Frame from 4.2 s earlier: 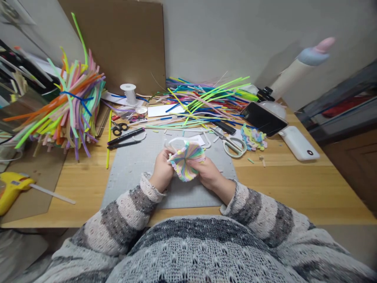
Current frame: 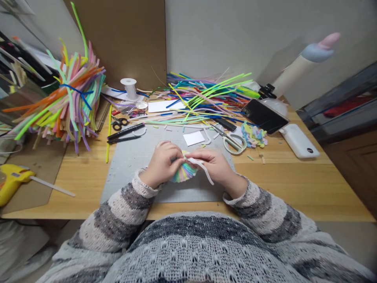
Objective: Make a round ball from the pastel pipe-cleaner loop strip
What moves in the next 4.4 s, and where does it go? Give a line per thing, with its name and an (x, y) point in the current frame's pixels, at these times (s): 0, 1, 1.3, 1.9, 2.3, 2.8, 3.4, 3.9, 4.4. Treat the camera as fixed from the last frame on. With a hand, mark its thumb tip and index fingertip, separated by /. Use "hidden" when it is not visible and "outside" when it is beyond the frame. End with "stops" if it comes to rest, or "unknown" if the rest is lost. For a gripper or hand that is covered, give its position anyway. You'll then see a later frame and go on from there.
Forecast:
pastel pipe-cleaner ball with white stem: (184, 169) (185, 170) (187, 171) (181, 159) (181, 162) (182, 162) (181, 165) (180, 168) (182, 166)
left hand: (185, 158)/(182, 162) (187, 163)/(186, 164) (189, 167)/(186, 163) (183, 153)/(188, 152) (188, 165)/(192, 158) (190, 165)/(192, 157) (184, 161)/(190, 159) (185, 162)/(186, 162) (185, 161)/(190, 160)
right hand: (189, 162)/(184, 158) (191, 154)/(189, 162) (192, 154)/(190, 161) (201, 156)/(196, 162) (196, 161)/(191, 168) (193, 159)/(192, 169) (195, 157)/(191, 164) (195, 163)/(190, 170) (197, 161)/(191, 166)

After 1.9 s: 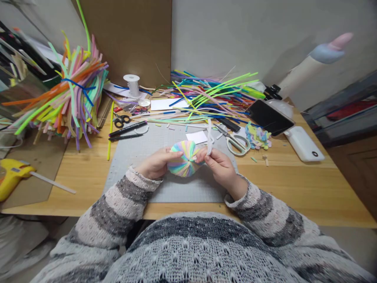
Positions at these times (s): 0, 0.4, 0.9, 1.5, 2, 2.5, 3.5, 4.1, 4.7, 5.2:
pastel pipe-cleaner ball with white stem: (184, 159) (185, 162) (184, 162) (184, 165) (182, 168) (185, 166) (182, 165) (184, 163) (187, 170) (192, 166)
left hand: (186, 153)/(191, 152) (191, 166)/(195, 158) (193, 165)/(195, 157) (187, 161)/(193, 159) (188, 162)/(189, 162) (188, 161)/(193, 160) (188, 160)/(191, 159) (190, 163)/(191, 161) (195, 167)/(194, 162) (202, 183)/(205, 156)
right hand: (205, 156)/(199, 163) (199, 161)/(194, 168) (197, 159)/(195, 169) (199, 157)/(194, 164) (198, 163)/(193, 170) (200, 162)/(194, 166) (200, 156)/(194, 162) (198, 154)/(193, 159) (203, 151)/(202, 157) (207, 148)/(206, 159)

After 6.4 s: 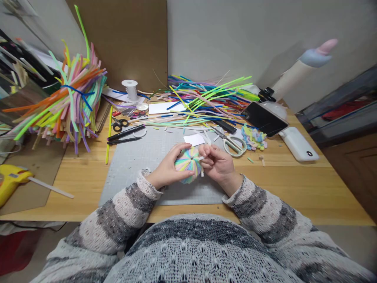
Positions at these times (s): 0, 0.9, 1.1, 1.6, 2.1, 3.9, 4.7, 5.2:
left hand: (196, 174)/(193, 147) (205, 177)/(199, 153) (203, 186)/(203, 156) (200, 166)/(203, 156) (196, 163)/(194, 162) (185, 156)/(184, 152) (184, 156)/(182, 153) (183, 156)/(180, 154)
right hand: (208, 148)/(208, 154) (208, 150)/(208, 156) (210, 153)/(209, 160) (209, 153)/(208, 159) (205, 159)/(200, 164) (188, 158)/(188, 149) (183, 163)/(182, 157) (185, 159)/(183, 156)

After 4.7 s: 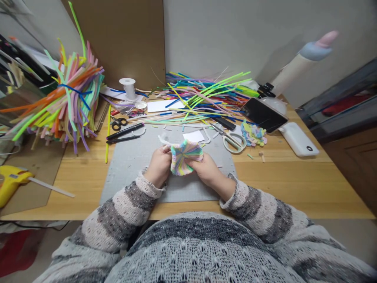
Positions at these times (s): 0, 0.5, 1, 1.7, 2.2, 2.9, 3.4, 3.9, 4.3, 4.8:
pastel pipe-cleaner ball with white stem: (186, 157) (184, 157) (184, 166) (189, 173) (188, 176) (188, 176) (188, 178) (188, 183) (187, 180) (188, 186)
left hand: (183, 153)/(181, 151) (182, 154)/(180, 152) (186, 158)/(181, 157) (191, 163)/(182, 163) (190, 167)/(184, 165) (190, 168)/(186, 168) (189, 170)/(186, 169) (187, 175)/(185, 173) (186, 171)/(184, 171) (186, 176)/(187, 175)
right hand: (183, 161)/(182, 155) (184, 157)/(183, 154) (187, 161)/(186, 157) (190, 162)/(190, 158) (189, 163)/(192, 166) (190, 160)/(190, 158) (192, 165)/(190, 163) (192, 168)/(189, 161) (193, 161)/(192, 160) (192, 167)/(193, 167)

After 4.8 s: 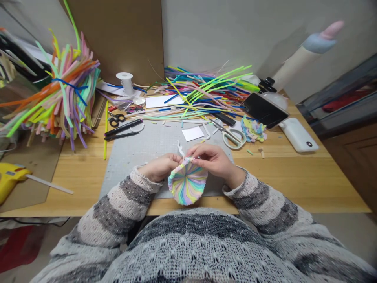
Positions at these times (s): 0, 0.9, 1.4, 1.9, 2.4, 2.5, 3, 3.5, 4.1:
pastel pipe-cleaner ball with white stem: (187, 182) (186, 158) (184, 153) (188, 160) (188, 159) (189, 159) (184, 154) (184, 151) (181, 144)
left hand: (185, 172)/(186, 171) (178, 152)/(176, 157) (175, 148)/(174, 152) (177, 152)/(179, 153) (177, 153)/(179, 154) (178, 155)/(181, 156) (177, 155)/(182, 156) (174, 152)/(180, 153) (182, 156)/(185, 157)
right hand: (192, 163)/(192, 163) (196, 159)/(193, 159) (203, 146)/(204, 137) (199, 139)/(186, 148) (198, 138)/(186, 147) (198, 138)/(185, 148) (192, 150)/(185, 149) (200, 141)/(194, 145) (182, 158)/(186, 171)

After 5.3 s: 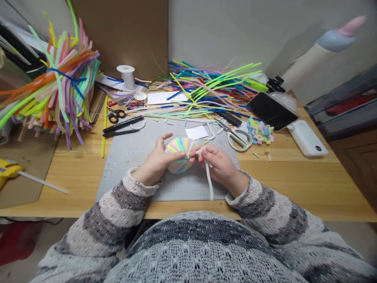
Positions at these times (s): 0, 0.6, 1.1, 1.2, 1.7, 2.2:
pastel pipe-cleaner ball with white stem: (180, 155) (181, 155) (179, 161) (178, 159) (180, 160) (184, 167)
left hand: (186, 154)/(181, 140) (186, 161)/(190, 156) (191, 164)/(190, 159) (190, 163)/(189, 158) (191, 165)/(188, 159) (194, 172)/(191, 172)
right hand: (202, 151)/(201, 162) (203, 153)/(201, 163) (199, 155)/(196, 165) (199, 155)/(195, 164) (196, 159)/(191, 168) (193, 168)/(188, 175)

